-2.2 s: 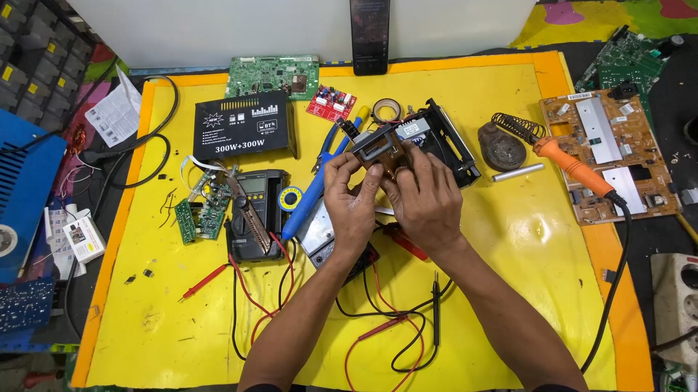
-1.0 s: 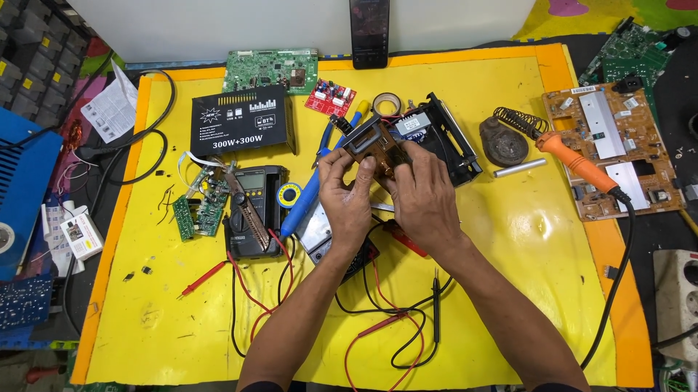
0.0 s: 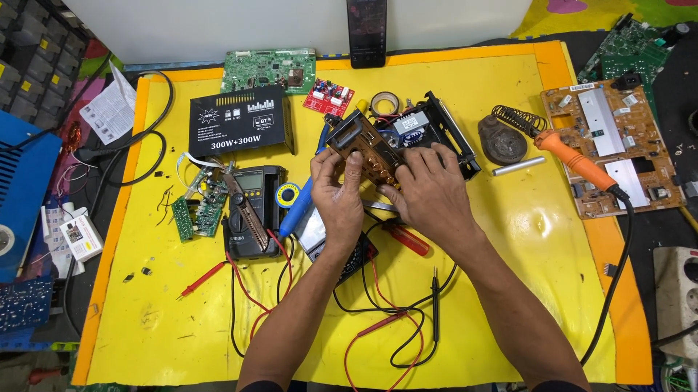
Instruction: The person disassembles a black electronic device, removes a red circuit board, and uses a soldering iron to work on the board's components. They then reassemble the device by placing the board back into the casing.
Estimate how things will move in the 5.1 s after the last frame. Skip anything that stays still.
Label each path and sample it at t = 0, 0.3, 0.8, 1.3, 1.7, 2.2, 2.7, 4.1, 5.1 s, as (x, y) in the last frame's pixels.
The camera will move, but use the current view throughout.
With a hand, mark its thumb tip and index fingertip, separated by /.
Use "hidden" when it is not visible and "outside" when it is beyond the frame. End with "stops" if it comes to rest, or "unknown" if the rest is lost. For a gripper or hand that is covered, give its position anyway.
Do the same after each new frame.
amplifier front panel with red circuit board: (368, 148) (365, 147) (364, 147) (362, 148) (361, 149) (362, 150) (357, 151) (351, 143) (375, 111)
left hand: (356, 155)/(354, 149) (352, 155)/(351, 149) (350, 153)/(350, 149) (347, 153)/(347, 147) (345, 153)/(345, 148) (344, 152)/(344, 148) (327, 152)/(337, 150) (307, 117)/(296, 116) (334, 66)/(352, 74)
right hand: (379, 188)/(402, 178) (379, 184)/(399, 179) (382, 183)/(400, 181) (386, 186)/(405, 180) (389, 187)/(410, 181) (394, 191)/(410, 181) (415, 177)/(414, 166) (417, 148)/(419, 127) (425, 143)/(431, 125)

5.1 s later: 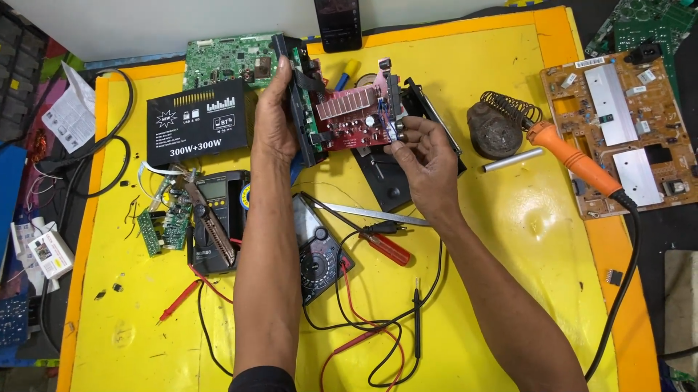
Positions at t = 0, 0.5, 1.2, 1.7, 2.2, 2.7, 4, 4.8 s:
amplifier front panel with red circuit board: (338, 109) (342, 106) (345, 102) (350, 100) (355, 107) (362, 111) (351, 115) (338, 117)
red-handled screwdriver: (365, 234) (365, 234) (365, 234) (365, 234) (365, 234) (365, 234) (469, 184) (429, 210)
left hand: (284, 61)/(311, 65) (285, 58)/(319, 59) (295, 60)/(307, 56) (306, 61)/(324, 65) (311, 75)/(322, 51) (321, 79)/(330, 56) (307, 62)/(327, 62) (293, 59)/(316, 85)
right hand: (397, 144)/(405, 122) (396, 145)/(402, 127) (399, 145)/(412, 129) (385, 167)/(396, 179) (343, 177)/(340, 159) (354, 173)/(351, 163) (574, 154)/(533, 161) (441, 159)/(460, 153)

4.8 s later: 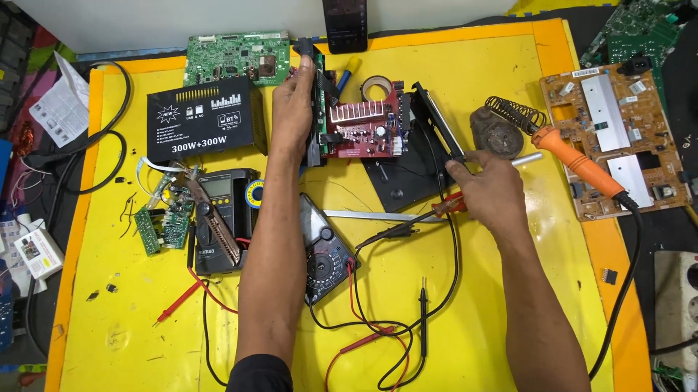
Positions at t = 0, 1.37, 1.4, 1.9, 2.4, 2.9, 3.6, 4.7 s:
amplifier front panel with red circuit board: (349, 118) (339, 112) (339, 113) (337, 117) (328, 108) (320, 102) (329, 115) (334, 116)
black amplifier chassis with transformer: (412, 155) (398, 191) stops
red-handled screwdriver: (436, 211) (406, 239) (406, 239) (406, 239) (406, 239) (380, 248) (392, 204) (369, 211)
left hand: (308, 59)/(328, 85) (299, 54)/(295, 37) (299, 55)/(295, 38) (301, 57)/(297, 47) (277, 51)/(284, 39) (251, 51)/(297, 62) (264, 51)/(316, 65) (267, 54)/(317, 65)
right hand: (449, 162)/(465, 156) (412, 166)/(415, 162) (409, 157)/(409, 155) (385, 117)/(383, 118) (472, 177)/(451, 137) (401, 240)/(389, 231) (401, 213)/(404, 199) (379, 226)/(373, 201)

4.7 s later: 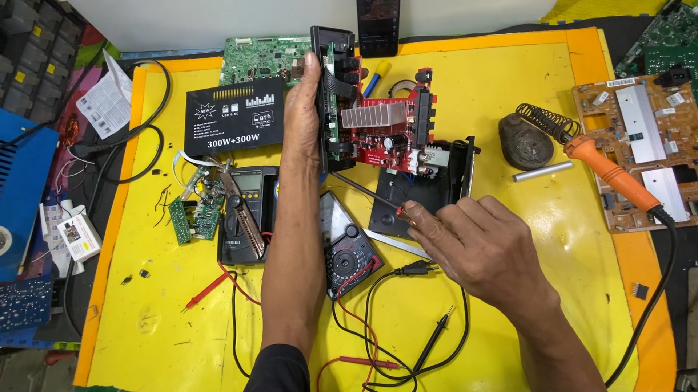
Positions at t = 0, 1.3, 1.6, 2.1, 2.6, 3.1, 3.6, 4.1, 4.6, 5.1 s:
amplifier front panel with red circuit board: (366, 118) (375, 120) (390, 145) (416, 202) (408, 198) (409, 197) (394, 186) (386, 191) (391, 192) (379, 193)
red-handled screwdriver: (401, 210) (405, 203) (417, 222) (446, 272) (443, 271) (443, 273) (521, 246) (510, 228) (486, 229) (480, 235)
left hand: (310, 56)/(353, 68) (324, 63)/(327, 61) (352, 81)/(375, 103) (408, 139)/(416, 157) (344, 208)/(349, 195) (342, 220)/(347, 204) (328, 192)/(331, 185) (320, 183)/(329, 182) (327, 190)/(329, 175) (335, 208)/(322, 175)
right hand: (409, 225)/(406, 201) (419, 220)/(428, 198) (434, 240)/(442, 219) (459, 290)/(473, 271) (459, 289)/(468, 276) (458, 289)/(464, 278) (553, 272)/(551, 256) (518, 249)/(532, 233) (478, 253)/(493, 229) (499, 280)/(505, 266)

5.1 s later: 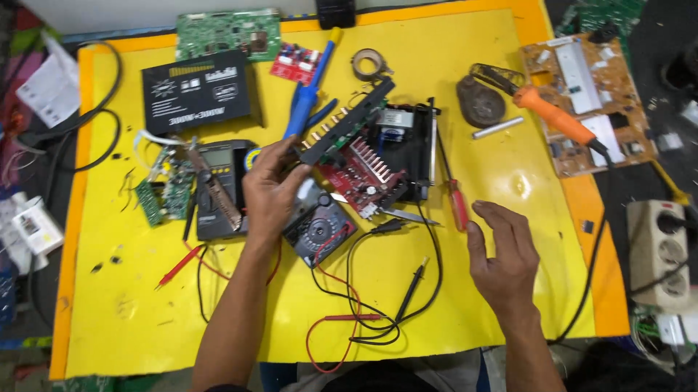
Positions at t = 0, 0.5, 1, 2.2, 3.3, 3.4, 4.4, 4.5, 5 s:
amplifier front panel with red circuit board: (354, 152) (358, 146) (361, 144) (355, 143) (357, 144) (357, 145) (358, 142) stops
red-handled screwdriver: (452, 183) (456, 185) (470, 184) (355, 194) (352, 195) (352, 197) (353, 197) (353, 195) (349, 191)
left hand: (312, 170)/(296, 138) (311, 165)/(298, 142) (309, 163)/(298, 138) (304, 157)/(290, 133) stops
right hand: (471, 223)/(476, 209) (453, 218)/(466, 184) (484, 208)/(490, 182) (359, 205)/(363, 188) (370, 209)/(369, 186) (367, 209)/(368, 194) (353, 208)/(364, 188) (360, 205)/(372, 195) (353, 206)/(368, 190)

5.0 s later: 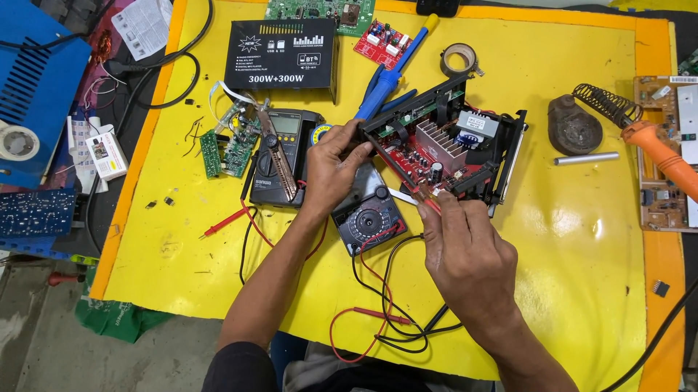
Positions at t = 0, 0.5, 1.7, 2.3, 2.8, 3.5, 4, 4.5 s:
red-handled screwdriver: (420, 192) (423, 195) (419, 216) (420, 207) stops
right hand: (420, 208)/(440, 195) (427, 208)/(437, 195) (425, 235)/(436, 225) (425, 223)/(435, 212) (423, 222)/(429, 208) (413, 220)/(431, 205) (417, 216)/(433, 203) (419, 221)/(431, 208)

